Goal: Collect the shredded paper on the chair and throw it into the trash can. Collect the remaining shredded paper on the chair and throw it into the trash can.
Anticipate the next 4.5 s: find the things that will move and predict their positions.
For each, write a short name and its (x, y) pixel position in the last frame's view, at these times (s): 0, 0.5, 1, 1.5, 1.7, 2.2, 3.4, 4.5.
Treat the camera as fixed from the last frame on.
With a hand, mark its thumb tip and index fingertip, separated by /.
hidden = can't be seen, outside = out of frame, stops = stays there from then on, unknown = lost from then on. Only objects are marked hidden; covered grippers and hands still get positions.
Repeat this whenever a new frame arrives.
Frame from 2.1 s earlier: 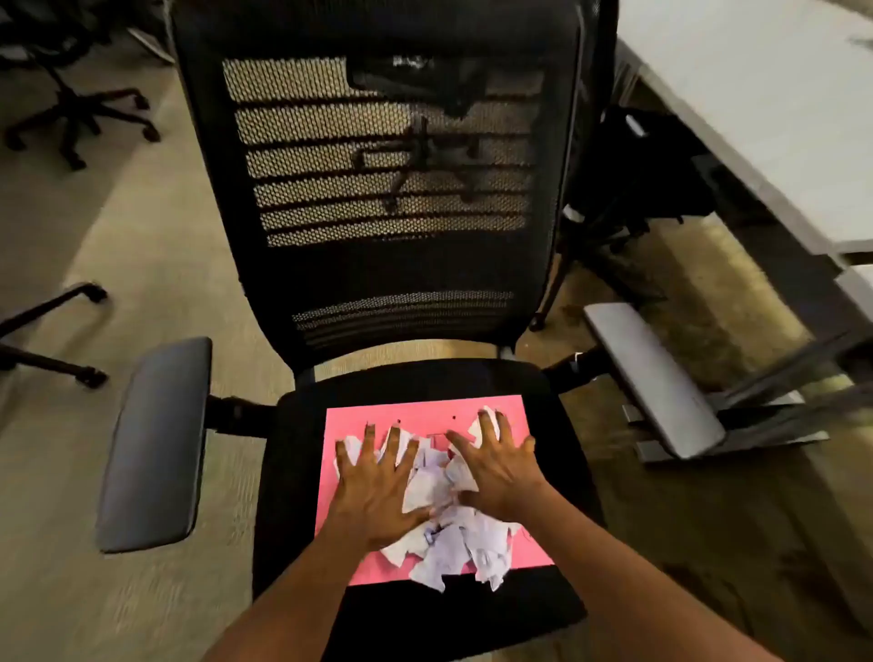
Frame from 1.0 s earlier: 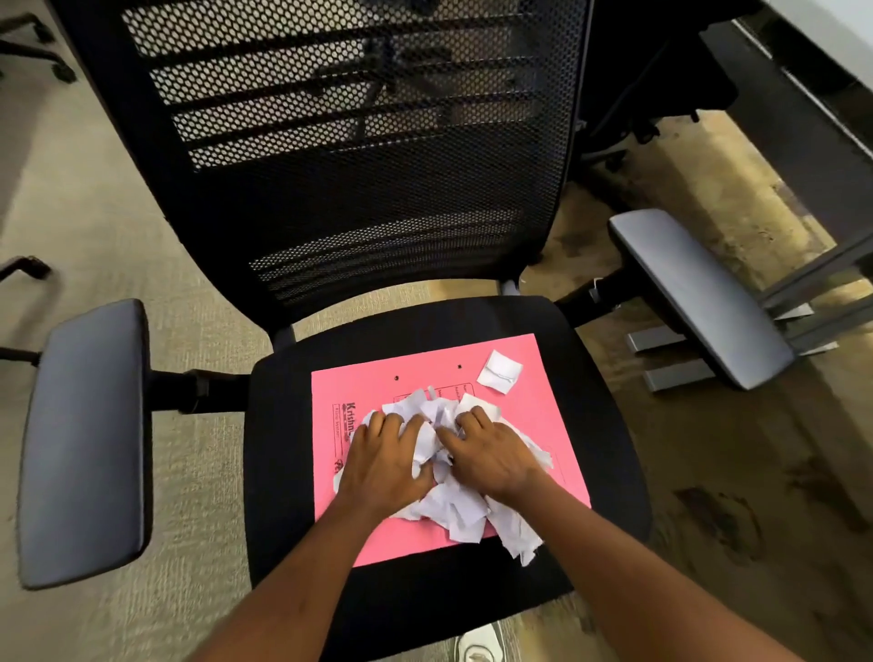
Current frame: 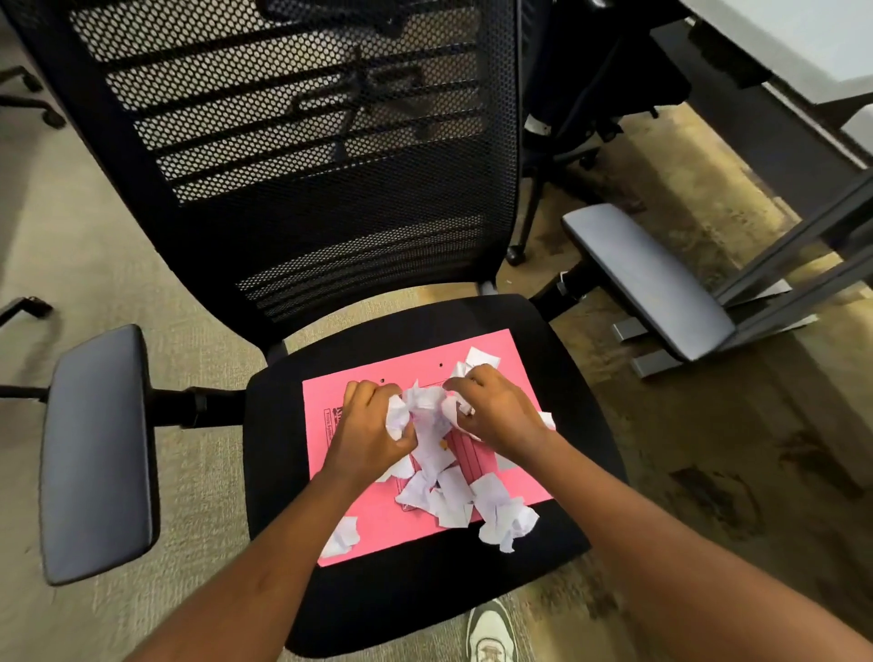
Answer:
bunch of torn white paper: (406, 415) (448, 400) (792, 559) outside outside outside hidden hidden
left hand: (411, 426)/(394, 395) (465, 409)/(440, 374) (828, 573)/(773, 497) outside outside outside outside (395, 541)/(335, 487)
right hand: (456, 416)/(446, 384) (509, 394)/(510, 363) (848, 579)/(868, 536) outside outside outside outside (439, 507)/(451, 412)

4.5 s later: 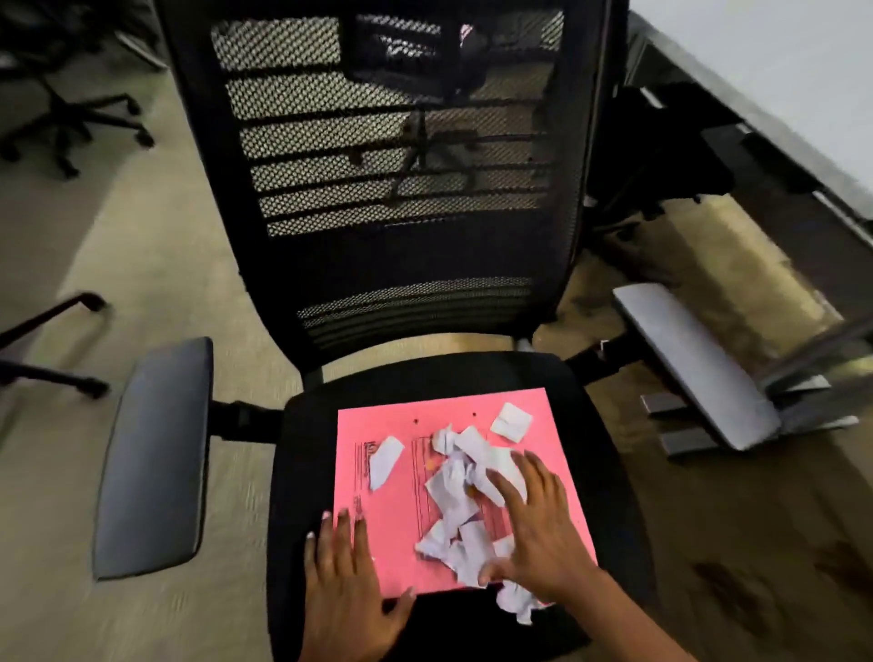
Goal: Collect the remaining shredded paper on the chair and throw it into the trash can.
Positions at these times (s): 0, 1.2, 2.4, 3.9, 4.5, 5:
bunch of torn white paper: (461, 512) (455, 485) (475, 477) outside hidden outside
left hand: (410, 592)/(357, 523) (421, 477)/(413, 452) (430, 509)/(438, 476) outside outside outside
right hand: (464, 562)/(484, 465) (437, 521)/(456, 478) (476, 516)/(482, 506) outside unknown

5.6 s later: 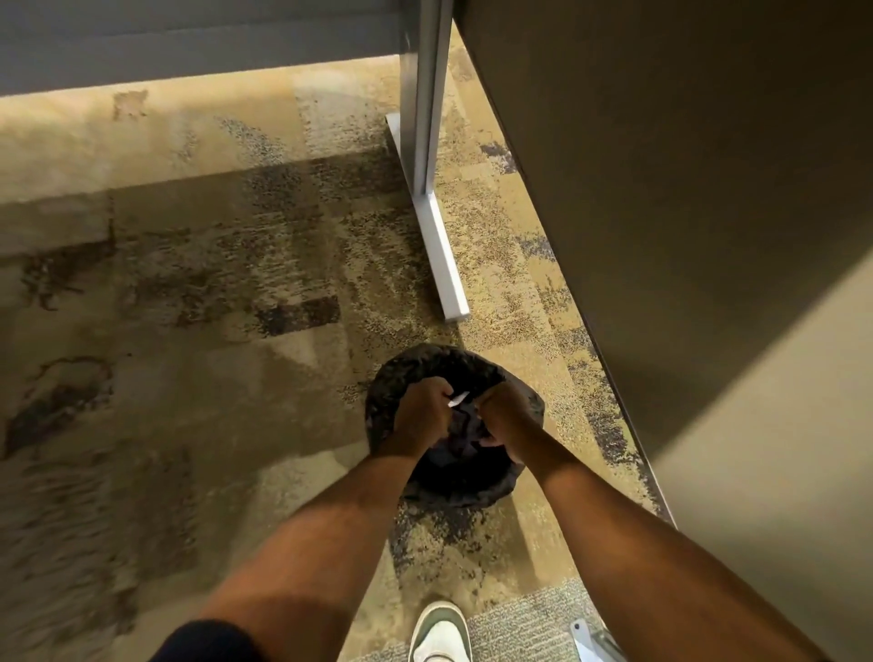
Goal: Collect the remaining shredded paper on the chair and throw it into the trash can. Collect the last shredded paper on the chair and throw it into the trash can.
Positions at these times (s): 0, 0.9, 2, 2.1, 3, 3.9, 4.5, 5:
left hand: (447, 397)/(450, 403) (351, 439)/(296, 365) unknown
right hand: (483, 408)/(478, 408) (337, 453)/(375, 365) unknown

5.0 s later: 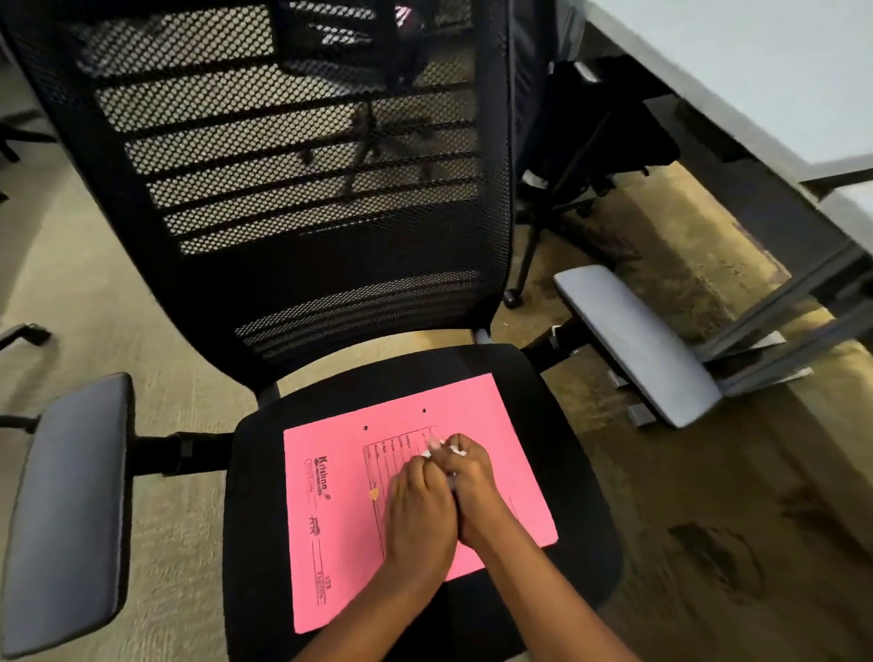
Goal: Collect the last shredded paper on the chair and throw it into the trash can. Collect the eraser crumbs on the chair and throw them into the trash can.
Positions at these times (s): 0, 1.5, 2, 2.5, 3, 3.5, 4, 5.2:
eraser crumbs: (374, 493) (374, 493) (374, 493) (374, 493) (374, 493) (374, 493) (374, 493) (377, 449)

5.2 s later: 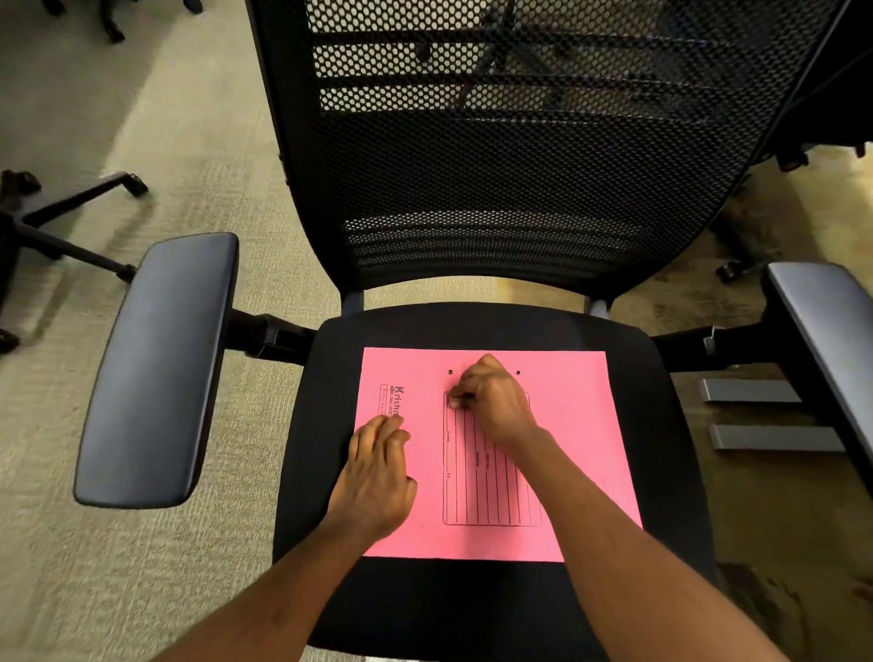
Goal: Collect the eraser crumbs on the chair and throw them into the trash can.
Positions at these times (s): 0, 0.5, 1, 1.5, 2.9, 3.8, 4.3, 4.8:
eraser crumbs: (458, 399) (497, 394) (598, 438) (623, 476) (615, 476) outside outside hidden
left hand: (400, 484)/(401, 438) (400, 482)/(401, 434) (420, 470)/(419, 434) (550, 410)/(533, 361) (501, 380)/(501, 356) outside outside outside
right hand: (457, 404)/(453, 398) (521, 417)/(516, 399) (602, 430)/(591, 434) (627, 474)/(619, 479) (615, 470)/(611, 480) outside outside outside

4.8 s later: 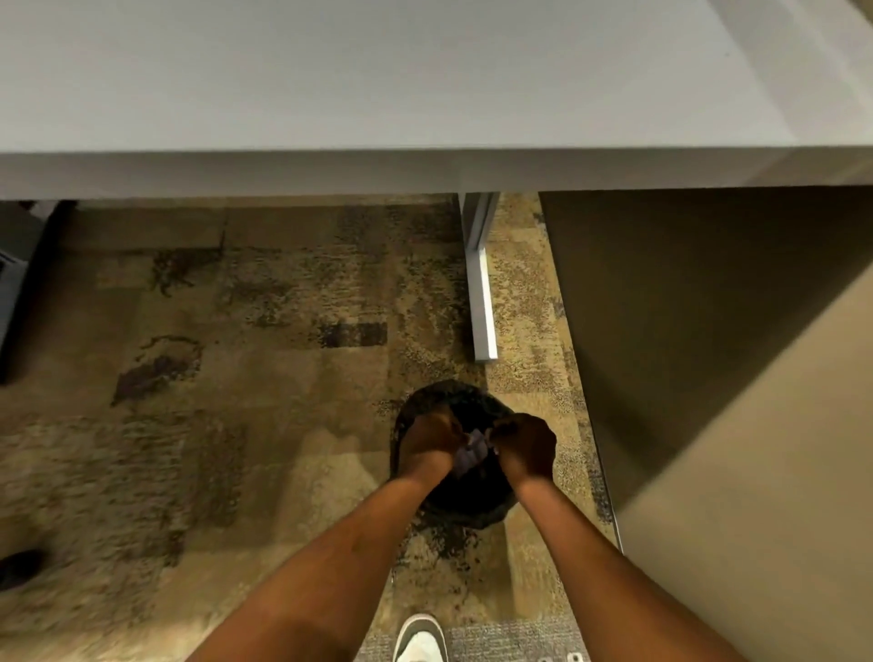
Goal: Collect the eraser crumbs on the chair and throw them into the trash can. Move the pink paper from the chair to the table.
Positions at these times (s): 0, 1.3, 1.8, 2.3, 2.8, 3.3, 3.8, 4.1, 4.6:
right hand: (495, 431)/(489, 442) outside unknown

